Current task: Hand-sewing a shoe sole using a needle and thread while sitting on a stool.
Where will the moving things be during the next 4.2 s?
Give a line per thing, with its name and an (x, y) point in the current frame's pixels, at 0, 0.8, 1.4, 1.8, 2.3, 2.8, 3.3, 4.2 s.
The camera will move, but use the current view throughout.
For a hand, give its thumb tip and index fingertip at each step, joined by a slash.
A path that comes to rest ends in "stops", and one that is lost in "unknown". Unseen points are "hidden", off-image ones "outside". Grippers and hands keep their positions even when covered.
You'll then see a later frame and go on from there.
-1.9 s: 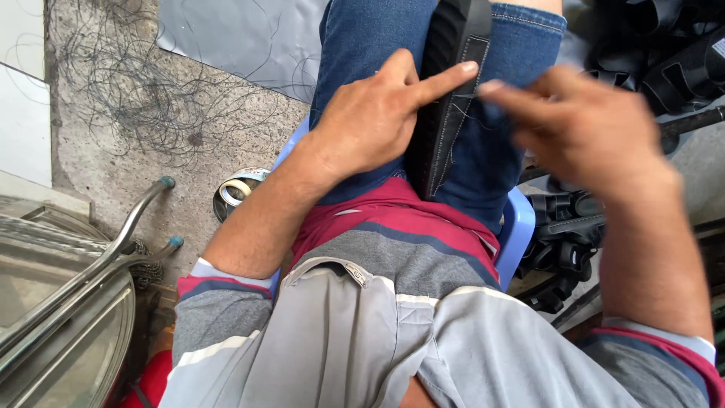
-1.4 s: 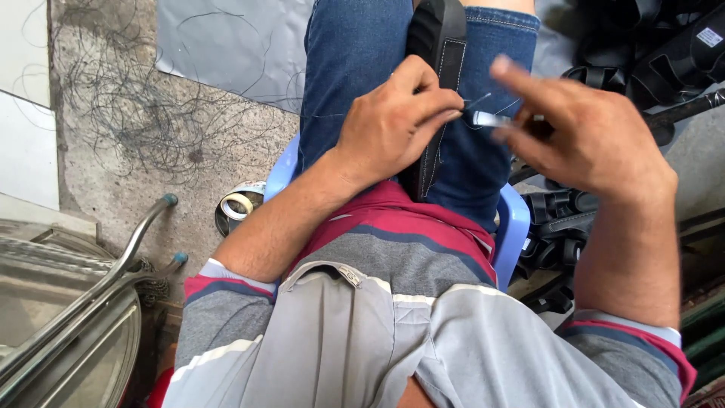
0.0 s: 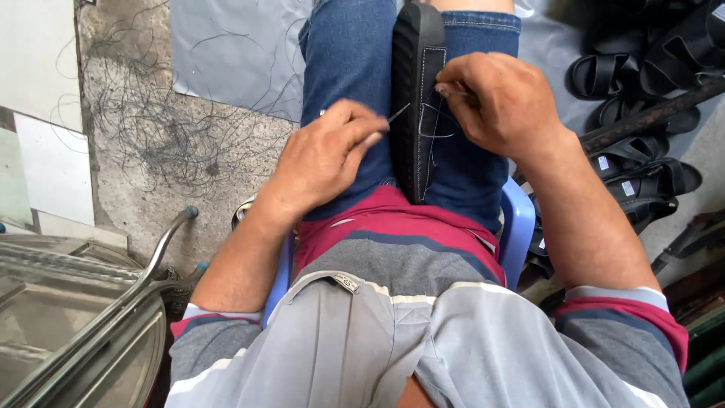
sewing awl: (467, 96) (473, 105) (432, 94) (428, 95) (421, 96) (424, 97) (427, 97) hidden
thin sewing thread: (428, 113) (427, 101) (398, 107) (398, 107) (398, 107) (398, 107) (384, 116) (472, 97)
left hand: (377, 139)/(385, 125) (378, 132)/(393, 91) (415, 127)/(406, 50) (414, 123)/(405, 55) (415, 123)/(405, 58) (418, 129)/(403, 59) (355, 137)/(362, 136) (433, 117)/(433, 57)
right hand: (447, 86)/(446, 80) (449, 108)/(452, 97) (463, 95)/(433, 84) (461, 96)/(431, 84) (449, 89)/(419, 87) (426, 88)/(421, 92) (440, 95)/(429, 86) (548, 102)/(507, 67)

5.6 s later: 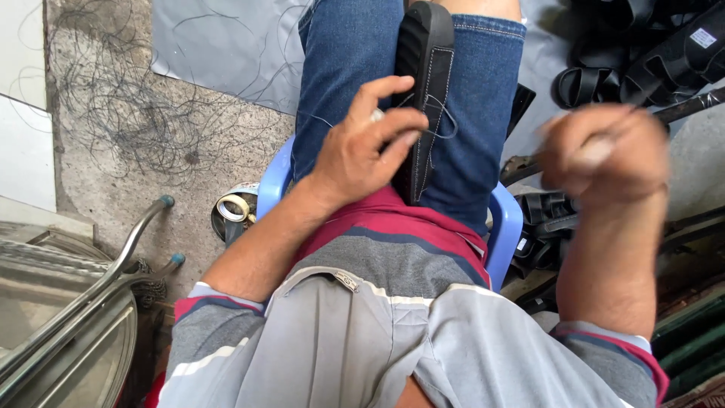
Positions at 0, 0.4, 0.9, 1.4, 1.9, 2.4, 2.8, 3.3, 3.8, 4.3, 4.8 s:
black sandal: (424, 102) (422, 107) (422, 107) (422, 107) (415, 106) (418, 105) (417, 102) (411, 98) (406, 93) (418, 97) (417, 103)
sewing awl: (592, 153) (472, 113) (465, 93) (471, 111) (434, 96) (432, 93) (427, 92) (420, 91) (413, 90) (450, 90) (427, 89)
thin sewing thread: (444, 117) (443, 113) (403, 102) (428, 104) (401, 103) (401, 103) (401, 103) (401, 103) (402, 100) stops
left hand: (413, 135)/(420, 123) (379, 131)/(388, 105) (405, 150)/(402, 81) (379, 135)/(397, 93) (403, 120)/(406, 57) (409, 125)/(413, 56) (415, 119)/(418, 58) (408, 122)/(407, 58) (407, 117)/(404, 55) (389, 104)/(394, 93) (384, 92)/(393, 81)
right hand: (601, 154)/(561, 167) (465, 106)/(469, 101) (445, 84)/(449, 79) (447, 115)/(456, 106) (463, 97)/(435, 87) (472, 96)/(433, 83) (459, 98)/(433, 81) (457, 92)/(425, 85) (445, 89)/(416, 84) (448, 89)/(445, 78) (443, 100)/(433, 83)

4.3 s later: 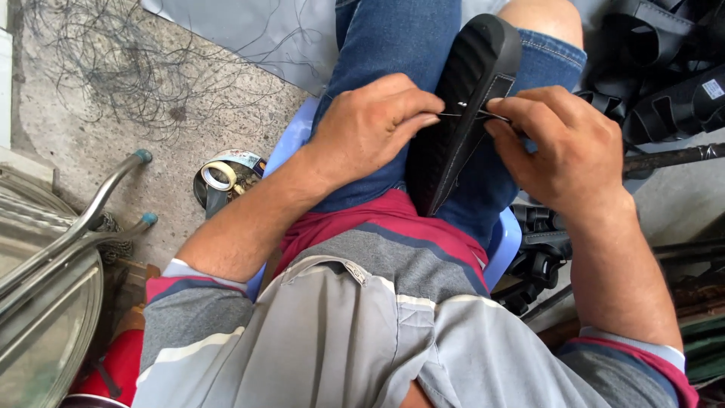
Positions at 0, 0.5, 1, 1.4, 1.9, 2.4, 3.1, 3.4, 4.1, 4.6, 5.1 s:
black sandal: (462, 116) (462, 124) (464, 126) (471, 133) (473, 130) (470, 130) (470, 138) (470, 138) (469, 136) (468, 133) (465, 131)
sewing awl: (498, 117) (476, 111) (511, 133) (539, 150) (512, 137) (701, 117) (515, 135) (520, 139) (483, 117) (483, 110) hidden
thin sewing thread: (449, 114) (450, 116) (509, 116) (512, 115) (484, 125) (477, 126) (499, 126) (495, 126) (484, 128) (484, 128) hidden
left hand: (433, 119)/(440, 108) (434, 108)/(447, 99) (448, 117)/(495, 75) (494, 127)/(497, 116) (463, 161)/(463, 149) (441, 166)/(455, 159) (446, 189)/(470, 116) (423, 131)/(464, 100) (451, 148)/(482, 77) (451, 139)/(479, 74) (457, 138)/(481, 74)
right hand: (496, 115)/(497, 104) (488, 125)/(485, 107) (576, 143)/(550, 94) (518, 169)/(543, 85) (510, 126)/(518, 124) (648, 89)/(655, 105) (497, 113)/(505, 109) (498, 111)/(507, 113) (522, 126)/(492, 109) (524, 127)/(491, 105) (507, 129)/(487, 104)

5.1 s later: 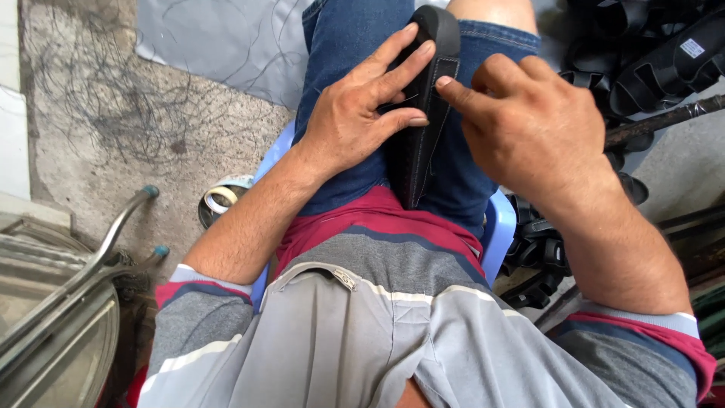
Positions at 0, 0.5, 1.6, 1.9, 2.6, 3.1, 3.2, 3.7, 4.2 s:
sewing awl: hidden hidden (445, 86) (439, 88) (472, 92) (498, 95) (474, 117) (520, 116) (486, 103)
thin sewing thread: hidden hidden (405, 100) (427, 98) (475, 96) (460, 94) (452, 105) (450, 114) (441, 104)
left hand: (423, 119)/(429, 51) (418, 122)/(422, 52) (381, 108)/(384, 102) (399, 125)/(405, 119) (429, 109)/(453, 51) (452, 100)/(453, 90) (440, 107)/(440, 99) (431, 128)/(432, 119) (395, 109)/(402, 69)
right hand: (466, 101)/(443, 80) (473, 92)/(439, 82) (460, 89)/(452, 80) (461, 92)/(446, 82) (564, 95)/(521, 60) (468, 97)/(472, 86) (453, 122)/(468, 123) (475, 135)/(480, 138) (472, 91)/(481, 86)

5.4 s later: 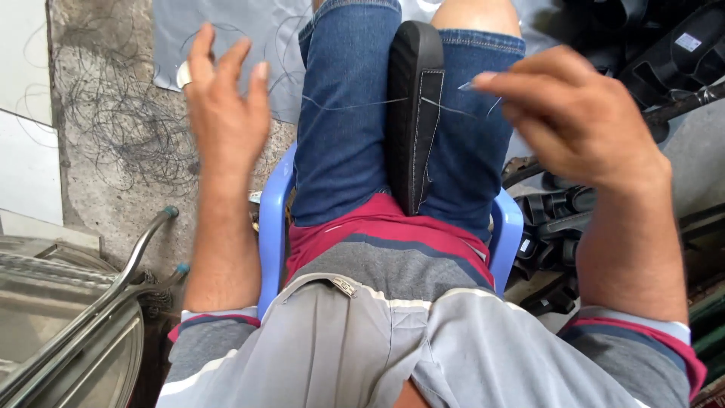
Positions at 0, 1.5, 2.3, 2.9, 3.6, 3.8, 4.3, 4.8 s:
sewing awl: (476, 86) (424, 93) (427, 88) (465, 97) (506, 107) (492, 111) (451, 115) (466, 97)
thin sewing thread: (428, 101) (388, 106) (404, 105) (436, 100) (467, 95) (458, 96) (431, 102) (440, 105)
left hand: (263, 66)/(247, 42) (409, 119)/(405, 56) (374, 119)/(377, 112) (388, 101)/(416, 57) (441, 98)/(443, 90) (434, 103)/(439, 105) (425, 135)/(425, 134) (382, 125)/(395, 74)
right hand: (514, 103)/(480, 82) (452, 87)/(425, 88) (442, 88)/(437, 78) (444, 98)/(432, 79) (513, 119)/(498, 52) (458, 114)/(461, 67) (447, 117)/(463, 107) (512, 68)/(526, 25)

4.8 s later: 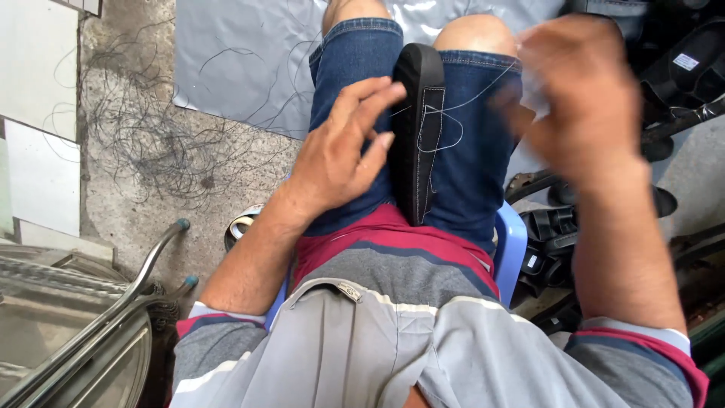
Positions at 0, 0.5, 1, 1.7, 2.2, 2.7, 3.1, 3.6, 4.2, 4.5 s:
black sandal: (416, 134) (416, 134) (416, 134) (414, 129) (413, 131) stops
sewing awl: (464, 111) (480, 91) (487, 113) (432, 93) (430, 91) (432, 91) (437, 93) (428, 94) hidden hidden
thin sewing thread: (442, 120) (399, 112) (428, 108) (434, 115) (434, 115) (434, 115) (434, 115) (421, 107) (399, 108) (399, 108)
left hand: (384, 137)/(396, 89) (335, 168)/(372, 116) (372, 127)/(388, 93) (413, 125)/(411, 63) (414, 124)/(411, 64) (421, 121)/(414, 62) (422, 120)/(413, 61) (387, 110)/(390, 98) (428, 136)/(411, 68) (415, 139)/(405, 70)
right hand: (506, 84)/(517, 45) (440, 89)/(442, 84) (451, 114)/(447, 104) (472, 97)/(434, 90) (469, 97)/(434, 87) (452, 90)/(433, 86) (440, 88)/(435, 82) (441, 97)/(431, 85) (464, 99)/(433, 86) (467, 103)/(430, 84)

